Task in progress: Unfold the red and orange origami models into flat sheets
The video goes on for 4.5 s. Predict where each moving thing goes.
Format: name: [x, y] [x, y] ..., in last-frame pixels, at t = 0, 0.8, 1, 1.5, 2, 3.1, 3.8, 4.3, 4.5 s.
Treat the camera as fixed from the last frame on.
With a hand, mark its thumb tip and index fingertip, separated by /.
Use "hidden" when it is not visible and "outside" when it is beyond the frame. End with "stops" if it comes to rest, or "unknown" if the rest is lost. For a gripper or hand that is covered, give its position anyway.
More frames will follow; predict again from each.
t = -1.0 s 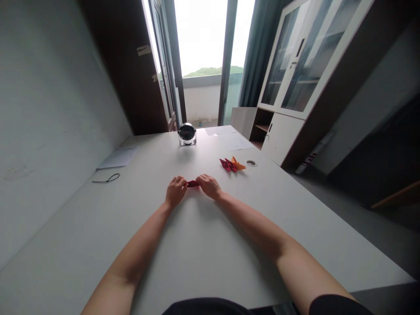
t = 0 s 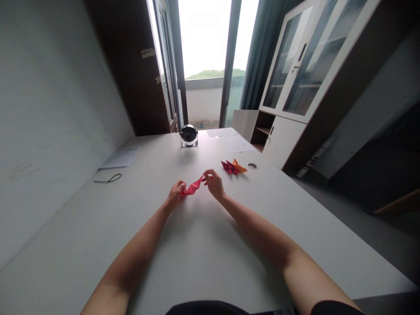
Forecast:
red origami paper: [192, 188] [200, 187] [200, 188] [184, 187] [191, 189] [187, 178] [191, 179] [191, 178] [191, 174]
right hand: [205, 174]/[204, 175] [205, 177]/[206, 175] [206, 176]/[205, 175] [198, 185]/[196, 186] [196, 186]/[192, 182] [201, 180]/[199, 175] [200, 180]/[200, 183] [199, 180]/[199, 183] [205, 175]/[204, 178]

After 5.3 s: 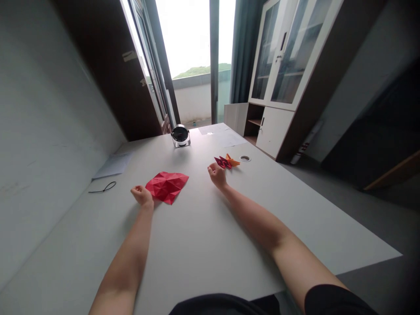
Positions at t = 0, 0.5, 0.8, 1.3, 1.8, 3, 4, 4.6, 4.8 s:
red origami paper: [167, 186] [160, 184] [143, 189] stops
orange origami paper: [232, 162] [230, 160] [232, 161] [197, 168] [185, 186] [193, 183] [191, 183] [183, 183] [186, 184]
left hand: [141, 186]/[139, 187] [176, 191]/[172, 184] [163, 186]/[161, 180] [175, 185]/[176, 180] [180, 187]/[180, 187] [182, 184]/[183, 188] [189, 189]/[193, 190] [184, 185]/[184, 185] [187, 186]/[184, 186]
right hand: [209, 168]/[210, 169] [236, 165]/[234, 163] [237, 165]/[238, 162] [208, 172]/[205, 174] [195, 187]/[193, 188] [201, 176]/[200, 178] [200, 171]/[202, 172] [189, 185]/[190, 187] [188, 186]/[188, 186]

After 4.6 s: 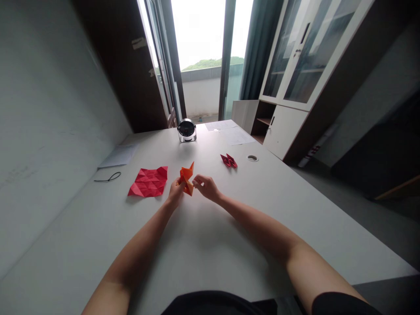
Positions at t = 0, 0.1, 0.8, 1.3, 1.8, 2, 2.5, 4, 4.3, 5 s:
orange origami paper: [188, 179] [191, 180] [190, 176] [190, 177] [191, 178] [193, 179] [196, 177] [183, 172] [172, 174] [145, 179]
left hand: [189, 180]/[188, 181] [191, 182]/[189, 181] [182, 177]/[186, 177] [181, 175]/[186, 173] [181, 175]/[185, 175] [182, 177]/[180, 179] [186, 179]/[186, 180] unknown
right hand: [193, 181]/[195, 183] [192, 182]/[192, 182] [199, 174]/[197, 175] [203, 173]/[205, 172] [199, 175]/[201, 178] [201, 174]/[204, 178] [203, 172]/[205, 176] [209, 167]/[211, 171] [220, 162]/[221, 165] [230, 164]/[232, 167]

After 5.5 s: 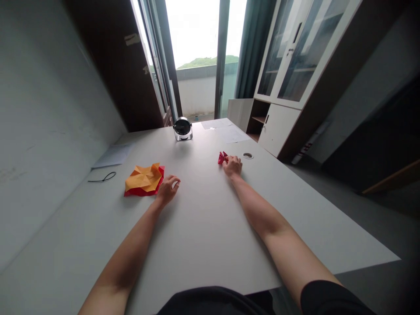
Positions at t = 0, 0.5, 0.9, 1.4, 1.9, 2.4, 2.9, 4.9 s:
red origami paper: [221, 159] [217, 157] [220, 155] [182, 180] [184, 184] [184, 185] [185, 185] [194, 181]
right hand: [225, 162]/[225, 159] [218, 165]/[216, 164] [220, 164]/[219, 163] [196, 183]/[195, 185] [194, 185]/[191, 185] [192, 185]/[191, 186] [193, 184]/[193, 186] [198, 171]/[200, 171]

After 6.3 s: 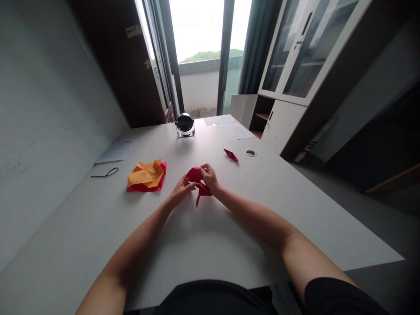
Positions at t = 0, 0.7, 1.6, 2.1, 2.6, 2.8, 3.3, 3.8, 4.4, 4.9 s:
red origami paper: [198, 182] [183, 177] [187, 176] [184, 176] [189, 179] [188, 180] [196, 178] [200, 177] [199, 174] [200, 173]
left hand: [196, 183]/[195, 178] [183, 175]/[182, 175] [177, 172]/[176, 172] [175, 172]/[176, 172] [172, 171]/[174, 172] [171, 171]/[172, 173] [184, 178]/[182, 181] [193, 179]/[188, 176] [188, 179]/[185, 174] [186, 177]/[185, 175]
right hand: [200, 169]/[201, 170] [192, 176]/[193, 179] [201, 171]/[201, 169] [194, 177]/[194, 176] [206, 164]/[206, 167] [200, 168]/[197, 167] [202, 167]/[201, 167] [202, 166]/[202, 167] [207, 163]/[207, 163] [208, 161]/[208, 163]

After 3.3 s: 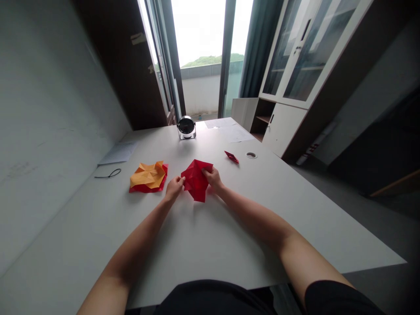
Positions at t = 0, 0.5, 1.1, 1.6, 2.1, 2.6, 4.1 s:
red origami paper: [197, 179] [201, 178] [200, 176] [201, 174] [198, 173] [187, 170] [145, 177]
red origami paper: [232, 157] [232, 157] [232, 157] [232, 157] [232, 157] [232, 157] [190, 177]
left hand: [185, 179]/[183, 182] [193, 180]/[189, 178] [189, 180]/[186, 175] [187, 178]/[186, 176] [190, 178]/[194, 179] [168, 166]/[168, 165] [176, 177]/[177, 173]
right hand: [203, 168]/[202, 169] [202, 167]/[203, 169] [207, 164]/[207, 165] [209, 163]/[209, 165] [206, 161]/[206, 162] [210, 161]/[210, 161] [202, 174]/[197, 174]

